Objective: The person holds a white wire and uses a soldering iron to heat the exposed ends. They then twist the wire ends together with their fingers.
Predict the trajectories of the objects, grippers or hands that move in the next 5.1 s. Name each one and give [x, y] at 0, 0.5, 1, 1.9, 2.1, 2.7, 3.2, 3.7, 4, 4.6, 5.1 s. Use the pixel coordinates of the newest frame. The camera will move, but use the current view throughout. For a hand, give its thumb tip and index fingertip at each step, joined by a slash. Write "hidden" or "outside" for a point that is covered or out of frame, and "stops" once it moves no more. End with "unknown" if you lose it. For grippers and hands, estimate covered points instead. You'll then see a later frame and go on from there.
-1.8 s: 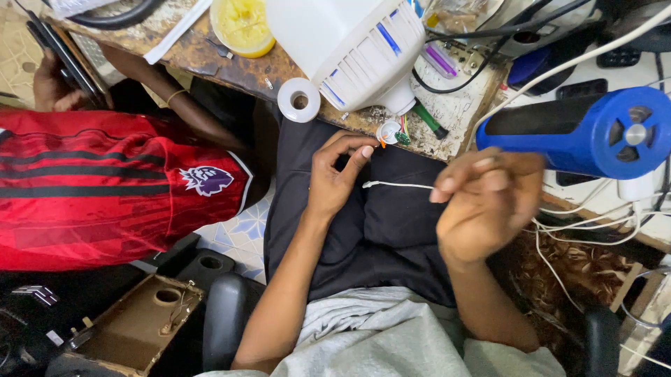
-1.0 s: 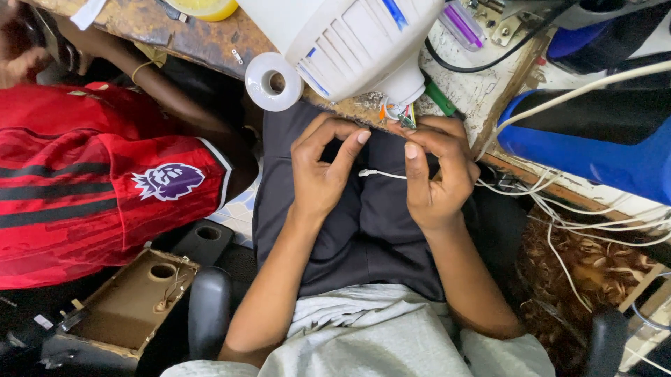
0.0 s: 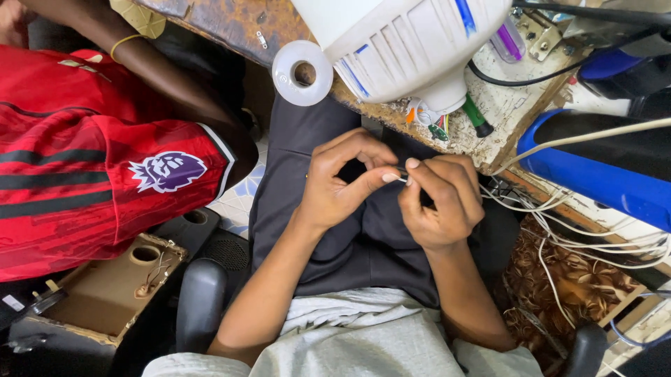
left hand: [400, 170]/[397, 160] [392, 156]/[392, 137] [385, 143]/[397, 128] [375, 141]/[398, 131] [375, 140]/[399, 130] [373, 140]/[395, 129] [375, 141]/[396, 131] [374, 141]/[397, 131] [374, 140]/[396, 131] [371, 142]/[393, 130] [374, 146]/[390, 139]
right hand: [414, 163]/[409, 158] [416, 159]/[416, 151] [418, 146]/[411, 137] [416, 147]/[410, 133] [414, 147]/[408, 133] [415, 146]/[410, 135] [417, 147]/[411, 136] [415, 145]/[410, 134] [416, 143]/[409, 132] [410, 140]/[400, 134] [412, 142]/[402, 135]

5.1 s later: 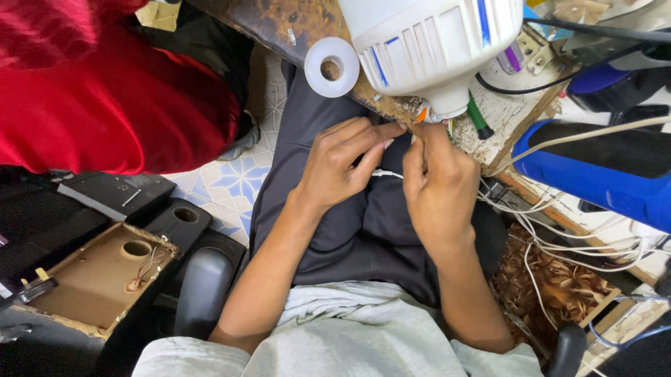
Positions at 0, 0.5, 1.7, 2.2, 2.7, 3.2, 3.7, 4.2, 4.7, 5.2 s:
right hand: [422, 138]/[413, 131] [423, 140]/[413, 135] [443, 158]/[438, 149] [439, 138]/[434, 131] [445, 131]/[437, 123] [445, 126]/[437, 117] [443, 127]/[434, 117] [445, 129]/[431, 116] [444, 128]/[428, 129] [442, 129]/[424, 131]

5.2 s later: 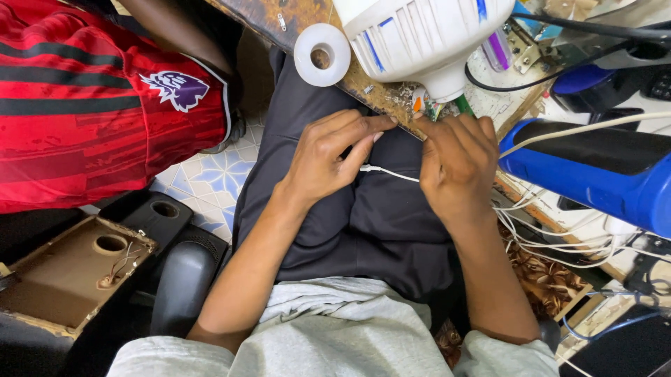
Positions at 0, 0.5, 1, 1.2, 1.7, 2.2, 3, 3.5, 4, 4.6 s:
white wire: [396, 174] [396, 174] [396, 174] [396, 174] [396, 174] [396, 174] [396, 174] [396, 174] [396, 174] [493, 205]
left hand: [380, 131]/[398, 122] [381, 135]/[399, 124] [384, 133]/[396, 128] [384, 133]/[396, 128] [382, 133]/[398, 123] [382, 131]/[400, 122] [368, 105]/[378, 81] [369, 102]/[386, 87] [383, 123]/[387, 118] [436, 203]/[442, 188]
right hand: [433, 123]/[415, 124] [427, 128]/[412, 127] [429, 130]/[421, 120] [431, 132]/[421, 124] [430, 129]/[423, 116] [425, 125]/[419, 115] [451, 128]/[445, 123] [457, 129]/[445, 122] [455, 150]/[450, 142] [450, 197]/[445, 186]

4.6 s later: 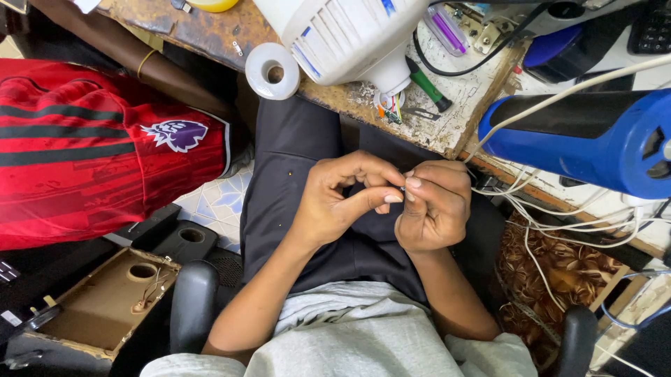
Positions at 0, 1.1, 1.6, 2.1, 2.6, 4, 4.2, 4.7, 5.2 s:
white wire: [477, 191] [481, 197] [489, 203] [434, 198] [437, 203] [422, 196] stops
left hand: [400, 195]/[403, 180] [406, 199]/[409, 184] [411, 208]/[418, 193] [393, 201]/[397, 192] [394, 198]/[399, 192] [358, 205]/[362, 205] stops
right hand: [415, 187]/[410, 178] [415, 198]/[417, 183] [428, 206]/[429, 195] outside/[669, 239] unknown

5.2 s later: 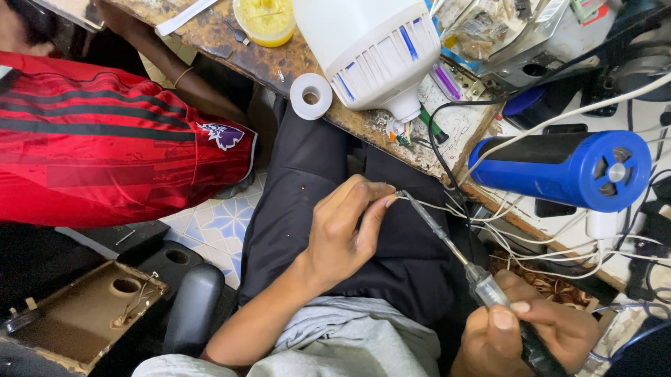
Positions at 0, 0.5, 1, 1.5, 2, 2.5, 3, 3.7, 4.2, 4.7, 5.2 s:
soldering iron: [486, 288] [486, 290] [490, 293] [489, 292] [504, 290] [485, 291] stops
right hand: [511, 303]/[531, 310] [510, 304]/[519, 318] [511, 305]/[521, 328] [513, 304]/[529, 318] [535, 305]/[547, 323] [508, 309]/[517, 320] [505, 306]/[515, 316] [507, 307]/[515, 315] [504, 306]/[507, 320] [503, 306]/[507, 322] [497, 303]/[499, 321]

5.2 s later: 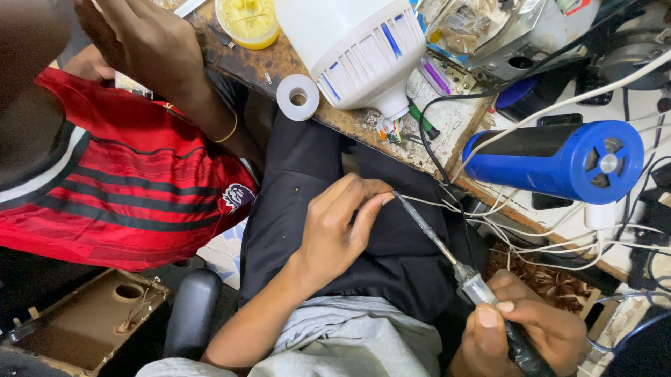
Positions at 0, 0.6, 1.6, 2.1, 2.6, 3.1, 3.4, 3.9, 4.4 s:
white wire: [428, 203] [420, 201] [435, 210] [413, 194] stops
soldering iron: [475, 287] [489, 290] outside [496, 238] [465, 208] stops
left hand: [385, 196]/[386, 194] [380, 193]/[385, 193] [387, 205]/[386, 216] [384, 161]/[387, 167] [388, 158]/[389, 163] stops
right hand: [491, 301]/[495, 319] [509, 308]/[526, 316] outside/[661, 333] [526, 252]/[531, 249] [477, 212]/[485, 207] [476, 209]/[482, 203] [477, 208]/[482, 203] [477, 211]/[485, 207] [477, 211]/[486, 208]

